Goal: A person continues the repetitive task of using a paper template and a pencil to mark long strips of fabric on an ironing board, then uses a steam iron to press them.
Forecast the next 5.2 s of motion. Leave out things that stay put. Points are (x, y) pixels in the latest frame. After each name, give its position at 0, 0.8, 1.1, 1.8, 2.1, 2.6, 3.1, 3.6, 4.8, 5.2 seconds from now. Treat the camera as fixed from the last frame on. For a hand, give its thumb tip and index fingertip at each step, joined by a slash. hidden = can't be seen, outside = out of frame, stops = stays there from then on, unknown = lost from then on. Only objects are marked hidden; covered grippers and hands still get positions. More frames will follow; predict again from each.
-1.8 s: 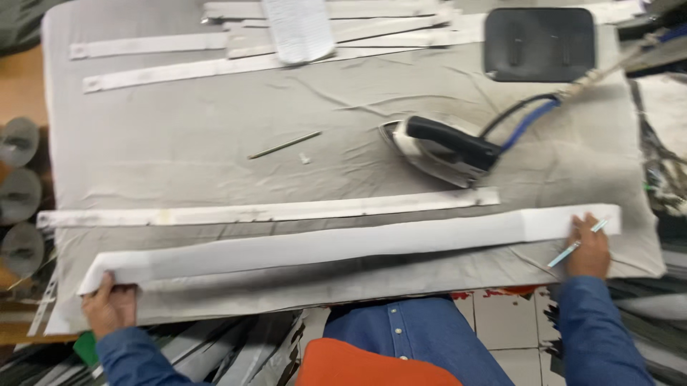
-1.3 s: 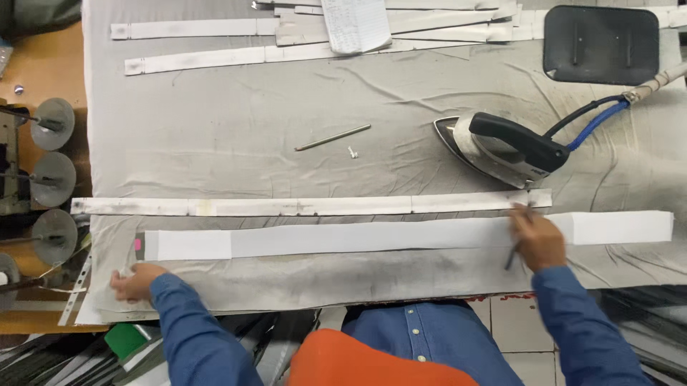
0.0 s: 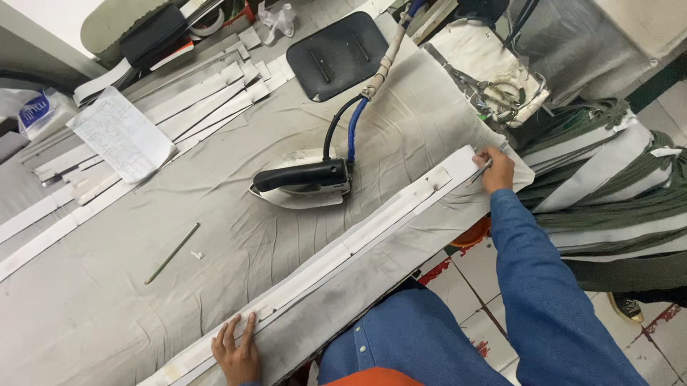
long white paper template: (277, 300) (291, 287) (292, 286) (286, 292) (282, 294) (257, 313) (262, 309) (264, 304) (284, 300) (284, 300)
light blue pencil: (486, 166) (456, 206) (457, 205) (459, 195) (330, 265) (274, 310) (280, 305) (291, 288) outside outside
left hand: (247, 340)/(253, 321) (271, 324)/(279, 301) (272, 316)/(271, 301) (265, 320)/(230, 337) outside outside outside outside outside outside
right hand: (475, 161)/(479, 163) (453, 196)/(445, 184) (453, 197)/(445, 186) (455, 191)/(446, 186) (321, 263)/(310, 261) (268, 301)/(248, 316) (275, 298)/(255, 311) (284, 290)/(266, 289) outside outside

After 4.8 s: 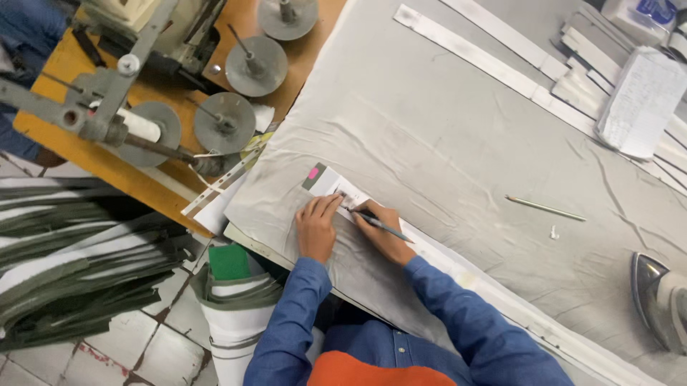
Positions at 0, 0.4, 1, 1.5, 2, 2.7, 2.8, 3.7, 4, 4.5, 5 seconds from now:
light blue pencil: (381, 225) (401, 247) (481, 319) outside outside outside outside outside outside outside outside
left hand: (327, 222)/(343, 203) (327, 220)/(342, 206) (434, 273)/(447, 266) (464, 303)/(481, 299) (516, 329)/(535, 330) outside outside outside outside outside outside
right hand: (355, 221)/(355, 216) (369, 234)/(368, 230) (456, 293)/(457, 290) (539, 352)/(540, 349) (553, 357)/(552, 355) outside outside outside outside outside outside

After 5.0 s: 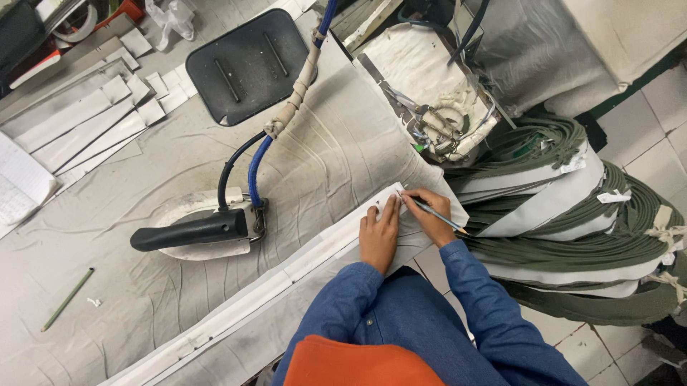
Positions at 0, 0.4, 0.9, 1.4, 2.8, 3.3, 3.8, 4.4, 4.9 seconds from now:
white and olive fabric strip: (185, 343) (185, 343) (185, 343) (185, 343) outside (157, 385) outside outside outside
light blue pencil: (438, 216) (416, 200) (218, 218) (306, 201) (318, 258) (215, 330) outside outside outside
steam iron with black handle: (200, 231) (200, 231) (200, 231) (311, 190) (307, 245) (206, 322) outside outside outside
left hand: (391, 223)/(398, 205) (387, 219)/(390, 203) (393, 225)/(391, 215) (398, 222)/(397, 209) (273, 295)/(275, 284) (202, 355)/(196, 339) outside/(133, 382) outside outside
right hand: (404, 201)/(402, 199) (399, 191)/(389, 190) (199, 229)/(181, 214) (278, 222)/(294, 196) (301, 284)/(302, 258) (199, 354)/(207, 326) outside outside outside

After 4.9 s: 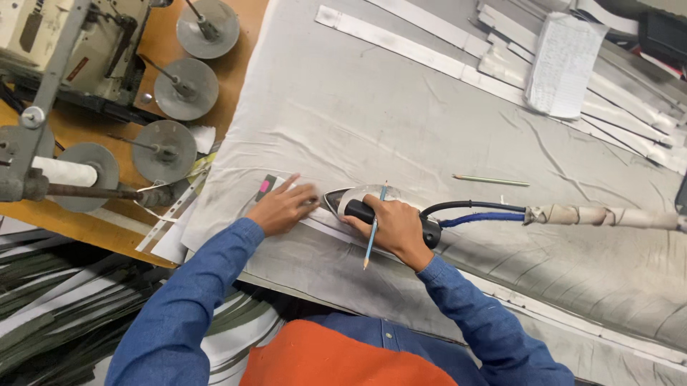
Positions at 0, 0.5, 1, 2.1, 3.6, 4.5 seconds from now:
light blue pencil: (375, 226) (361, 219) (335, 214) (274, 160) (318, 238) (462, 304)
steam iron with black handle: (381, 214) (366, 208) (344, 201) (300, 177) (613, 265) (613, 265)
left hand: (310, 219)/(318, 209) (298, 208)/(303, 202) (273, 206)/(281, 193) (274, 234)/(276, 223) (295, 205)/(301, 207) (417, 275)/(427, 271)
right hand: (349, 225)/(369, 215) (333, 217)/(355, 210) (309, 211)/(331, 203) (249, 163)/(277, 157) (307, 236)/(307, 233) (457, 303)/(448, 288)

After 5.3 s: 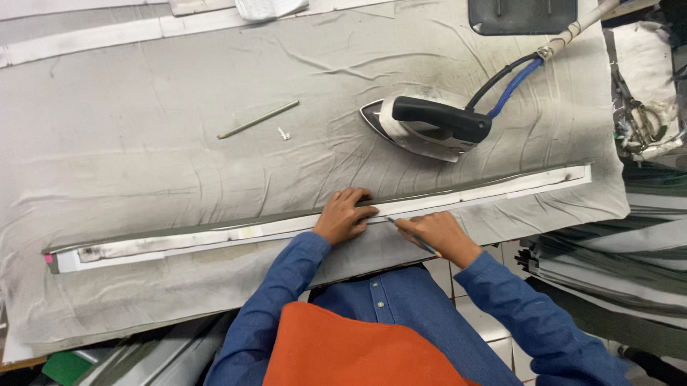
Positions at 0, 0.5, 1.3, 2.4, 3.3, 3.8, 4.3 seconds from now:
white and olive fabric strip: (324, 222) (324, 222) (324, 222) (179, 375) hidden hidden hidden
white and olive fabric strip: hidden hidden hidden hidden hidden outside (360, 253)
light blue pencil: (414, 237) (559, 206) (486, 231) (257, 339) (252, 286) outside hidden
left hand: (365, 225)/(374, 215) (503, 199)/(517, 187) (362, 217)/(304, 226) outside outside outside unknown
right hand: (407, 234)/(395, 228) (556, 204)/(541, 196) (457, 229)/(452, 226) (236, 354)/(241, 346) (235, 283)/(222, 280) outside (544, 248)/(545, 221)

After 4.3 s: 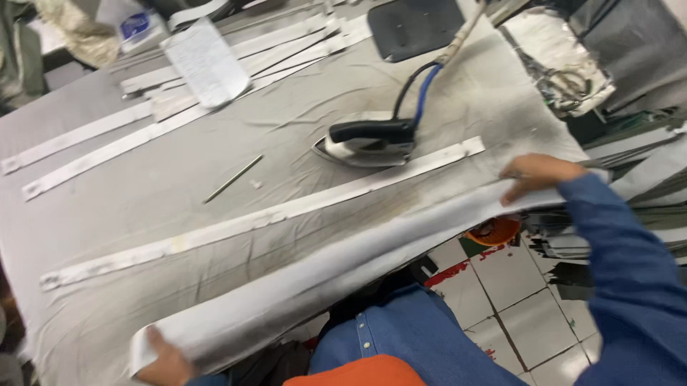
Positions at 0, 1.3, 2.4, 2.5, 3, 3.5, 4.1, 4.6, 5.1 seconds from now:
white and olive fabric strip: (343, 263) (315, 256) (322, 256) (322, 256) (322, 256) (328, 257) (335, 257) stops
long white paper template: (263, 218) (263, 218) (269, 224) (270, 221) (304, 260) (322, 249) (334, 243) (347, 243) (340, 246)
light blue pencil: hidden (529, 170) (380, 202) (378, 198) (417, 235) (546, 162) (517, 174) (523, 174) (523, 173)
right hand: (504, 207)/(501, 185) (521, 163)/(521, 150) (380, 201)/(367, 199) (381, 199)/(369, 196) (413, 231)/(395, 225) (540, 153)/(558, 144) (509, 169)/(505, 161) (520, 165)/(514, 157) (519, 166)/(515, 157)

